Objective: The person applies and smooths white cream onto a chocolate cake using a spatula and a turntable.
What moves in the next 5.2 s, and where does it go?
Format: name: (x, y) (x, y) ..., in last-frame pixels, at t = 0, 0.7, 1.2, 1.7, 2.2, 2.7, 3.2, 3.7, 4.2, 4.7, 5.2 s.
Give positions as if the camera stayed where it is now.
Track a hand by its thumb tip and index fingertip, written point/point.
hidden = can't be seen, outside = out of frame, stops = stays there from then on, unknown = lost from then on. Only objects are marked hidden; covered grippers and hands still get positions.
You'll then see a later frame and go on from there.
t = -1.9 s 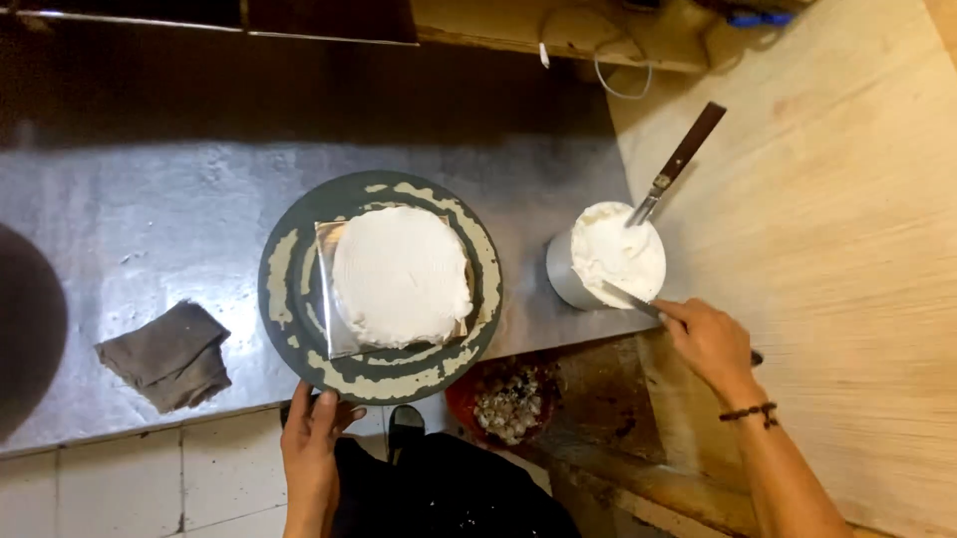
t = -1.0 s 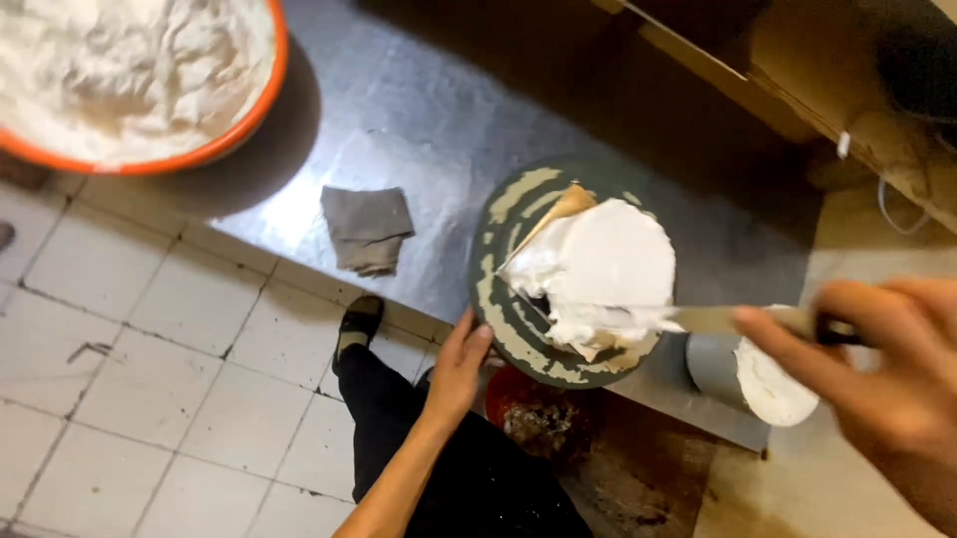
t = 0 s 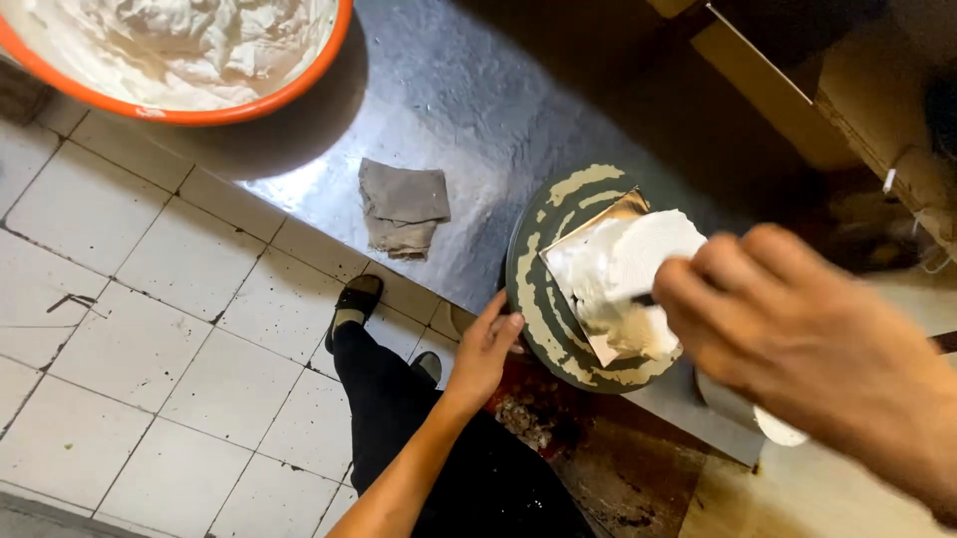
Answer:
long icing knife with black handle: (658, 297) (677, 316) (658, 305) (643, 290) (666, 281) (658, 273) (649, 242) (654, 230) (658, 227) (849, 290) (788, 409)
worn green cake turntable: (603, 279) (605, 276) (606, 269) (604, 272) (601, 270) (601, 277) (598, 272) (598, 268) (599, 271) (597, 268) (589, 255)
white frosted cake on square board: (636, 276) (643, 271) (644, 262) (637, 263) (637, 266) (635, 275) (629, 267) (626, 262) (626, 265) (641, 254) (612, 245)
left hand: (518, 319)/(513, 289) (523, 324)/(515, 290) (529, 332)/(532, 305) (532, 332)/(533, 307) (524, 330)/(519, 298) (524, 336)/(528, 311) (533, 340)/(532, 315) (546, 351)/(545, 324) (552, 361)/(553, 338) (518, 313)/(513, 284) (510, 309)/(506, 281)
right hand: (732, 328)/(721, 279) (739, 341)/(689, 280) (749, 325)/(694, 273) (724, 301)/(700, 262) (727, 291)/(697, 237) (743, 314)/(707, 275) (734, 288)/(694, 249) (722, 264)/(697, 222) (723, 266)/(694, 224) (728, 327)/(727, 289) (793, 417)/(792, 398)

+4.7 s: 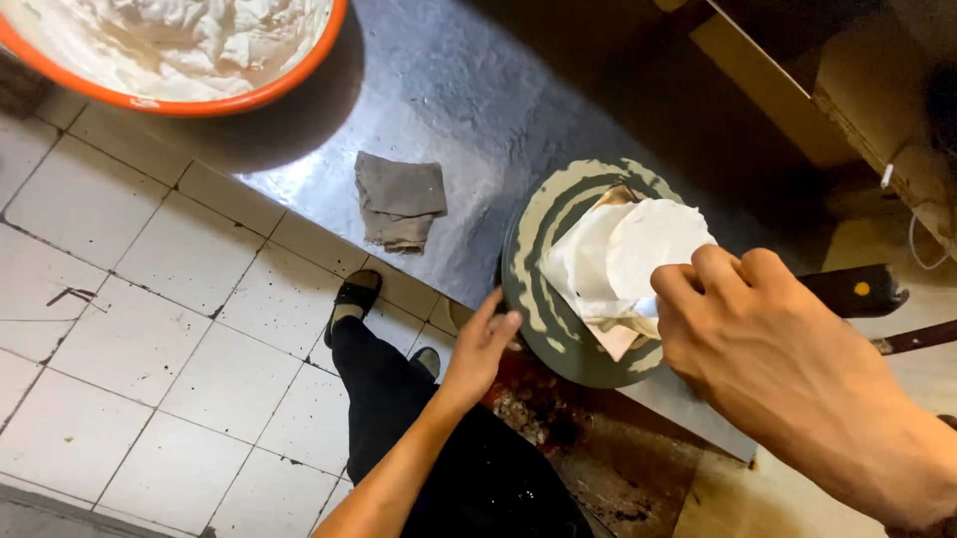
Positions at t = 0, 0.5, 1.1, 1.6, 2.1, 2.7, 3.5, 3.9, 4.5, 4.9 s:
long icing knife with black handle: (845, 291) (799, 415) outside (635, 432) (626, 409) (617, 411) (612, 535) (520, 461) (564, 412) (631, 405)
worn green cake turntable: (598, 273) (590, 261) (587, 274) (592, 270) (587, 266) (583, 262) (620, 268) (620, 268) (589, 278) (583, 281)
white frosted cake on square board: (643, 259) (614, 250) (565, 242) (588, 243) (587, 242) (582, 239) (517, 165) (517, 165) (543, 225) (562, 251)
left hand: (518, 320)/(514, 291) (510, 317)/(506, 289) (481, 307)/(482, 293) (508, 332)/(504, 310) (508, 336)/(505, 316) (505, 336)/(504, 319) unknown
right hand: (723, 331)/(722, 293) (804, 424)/(803, 403) outside (651, 477)/(660, 452) (641, 454)/(648, 430) (633, 451)/(639, 425) outside (508, 477)/(495, 480) (541, 464)/(559, 449) (612, 466)/(633, 430)

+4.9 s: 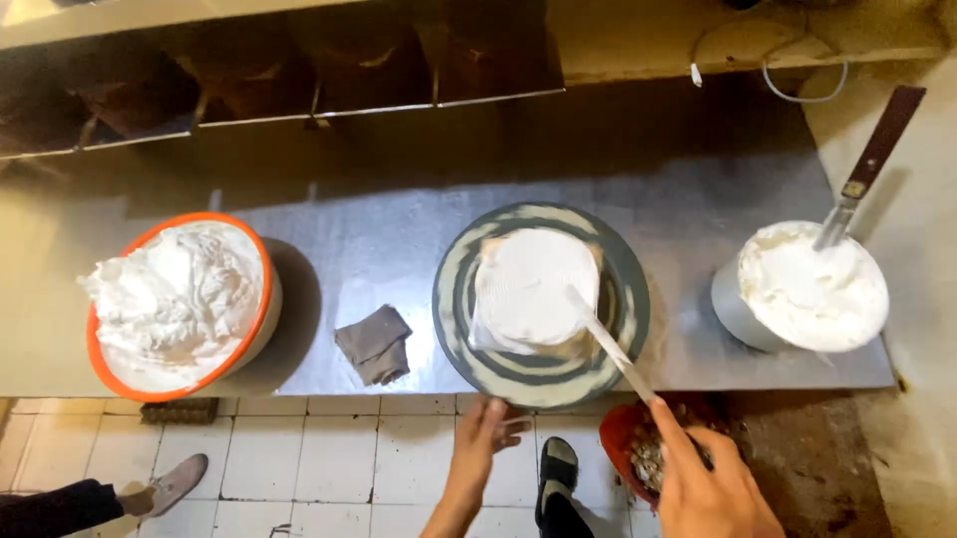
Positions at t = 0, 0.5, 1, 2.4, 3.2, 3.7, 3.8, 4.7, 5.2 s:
long icing knife with black handle: (640, 386) (616, 385) (613, 387) (600, 385) (598, 386) (594, 385) (591, 384) (540, 391) (833, 394)
white frosted cake on square board: (537, 288) (539, 283) (536, 284) (537, 278) (543, 284) (543, 280) (541, 280) (551, 274) (535, 283)
left hand: (495, 398)/(504, 398) (531, 419)/(543, 421) (486, 391)/(498, 391) (524, 421)/(532, 423) (524, 408)/(529, 409) (478, 386)/(490, 387) (536, 427)/(545, 430) (555, 472)/(567, 455) (513, 414)/(513, 391)
right hand: (661, 458)/(656, 410) (638, 458)/(630, 403) (631, 458)/(626, 406) (617, 456)/(611, 399) (611, 453)/(611, 399) (605, 448)/(605, 399) (604, 446)/(604, 396) (584, 444)/(579, 395) (831, 442)/(854, 401)

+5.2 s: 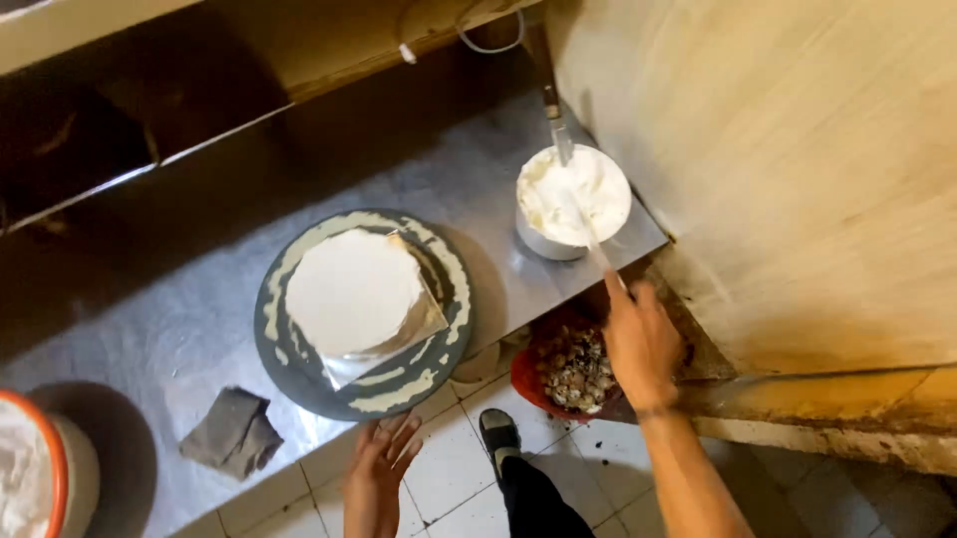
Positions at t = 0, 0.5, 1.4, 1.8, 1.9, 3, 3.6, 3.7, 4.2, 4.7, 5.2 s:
long icing knife with black handle: (606, 269) (589, 276) (218, 376) (219, 395) (236, 391) (248, 390) (260, 381) (262, 379) (268, 373) (266, 377) (271, 370)
worn green cake turntable: (365, 314) (357, 323) (378, 309) (388, 297) (382, 295) (372, 292) stops
white frosted cake on square board: (356, 294) (344, 307) (381, 280) (392, 270) (388, 265) (371, 252) stops
left hand: (384, 429)/(382, 406) (397, 441)/(408, 428) (379, 424)/(386, 400) (427, 401)/(431, 375) (408, 400)/(416, 378) (372, 405)/(385, 380) (359, 402)/(369, 377) (359, 407)/(366, 381) (367, 403)/(383, 381) (362, 405)/(369, 376) (354, 407)/(368, 382)
right hand: (619, 306)/(619, 267) (607, 301)/(604, 311) (230, 348)/(206, 357) (231, 368)/(202, 353) (246, 362)/(214, 347) (259, 376)/(234, 358) (273, 368)/(247, 347) (274, 367)/(252, 343) (284, 365)/(263, 337) (283, 366)/(251, 356) (286, 355)/(256, 344)

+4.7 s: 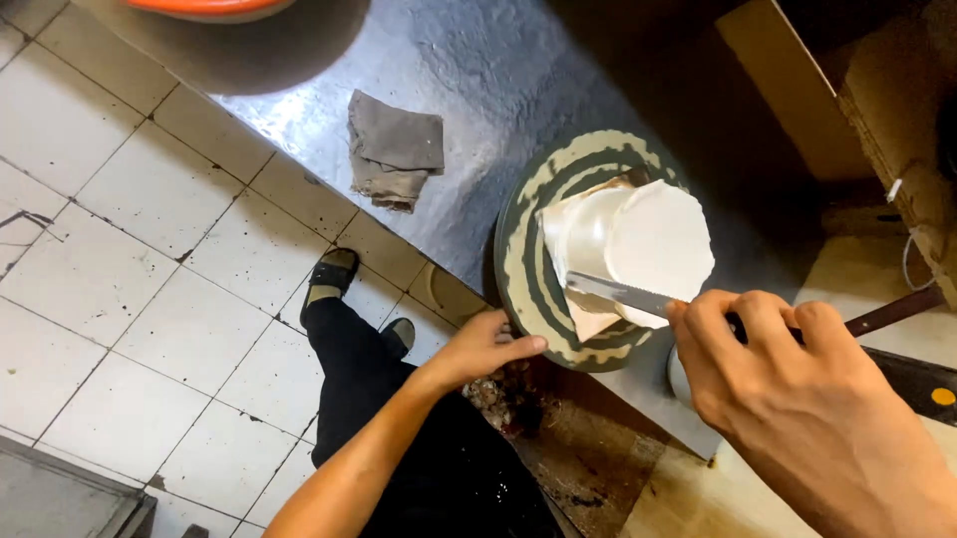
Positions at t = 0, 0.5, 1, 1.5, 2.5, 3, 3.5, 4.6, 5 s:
left hand: (530, 323)/(534, 300) (525, 316)/(529, 302) (512, 298)/(509, 277) (502, 281)/(507, 259) (510, 299)/(511, 271) (506, 289)/(511, 266) (494, 272)/(496, 245) (515, 294)/(514, 274) (531, 329)/(531, 311)
right hand: (732, 356)/(700, 291) (741, 353)/(716, 293) (736, 353)/(694, 295) (739, 360)/(701, 305) (737, 365)/(697, 310) (741, 359)/(699, 306) (747, 367)/(702, 314) stops

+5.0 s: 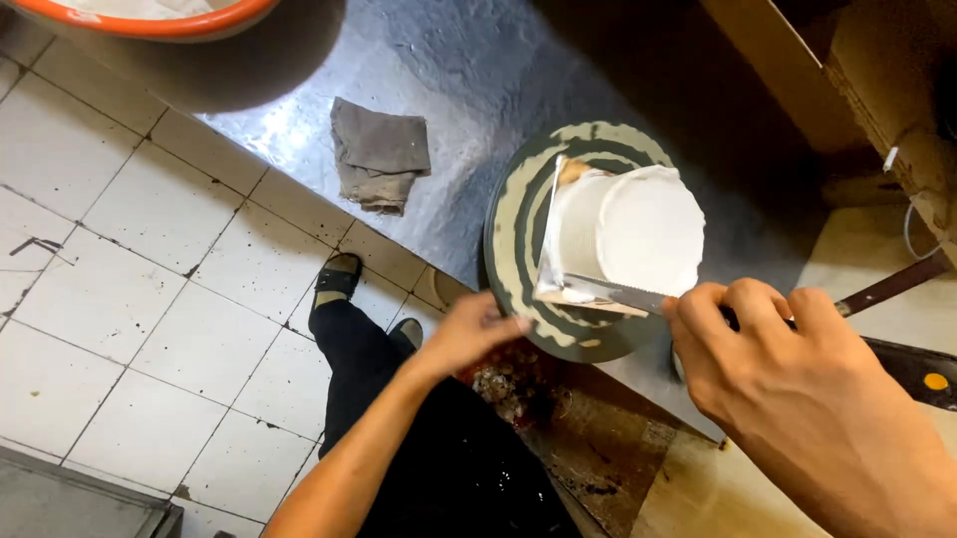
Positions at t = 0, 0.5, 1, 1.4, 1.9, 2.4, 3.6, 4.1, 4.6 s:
long icing knife with black handle: (665, 305) (666, 306) (662, 305) (664, 310) (669, 309) (680, 332) (661, 536) (587, 428) (589, 416)
worn green cake turntable: (583, 242) (583, 242) (581, 240) (583, 242) (588, 243) (587, 248) (511, 229) (546, 249) (547, 259)
white frosted cake on square board: (634, 236) (639, 239) (636, 238) (637, 240) (640, 241) (634, 243) (524, 208) (560, 239) (558, 252)
left hand: (527, 325)/(529, 306) (523, 326)/(527, 306) (518, 318)/(523, 297) (517, 313)/(521, 293) (517, 309)/(516, 285) (472, 267)/(481, 247) (419, 248)/(422, 251) (435, 215)/(437, 220) (438, 253)/(437, 265)
right hand: (740, 359)/(693, 294) (746, 357)/(695, 294) (744, 363)/(691, 296) (737, 360)/(689, 295) (754, 364)/(697, 293) (765, 386)/(758, 345) outside (597, 473)/(603, 457) (600, 449)/(603, 436)

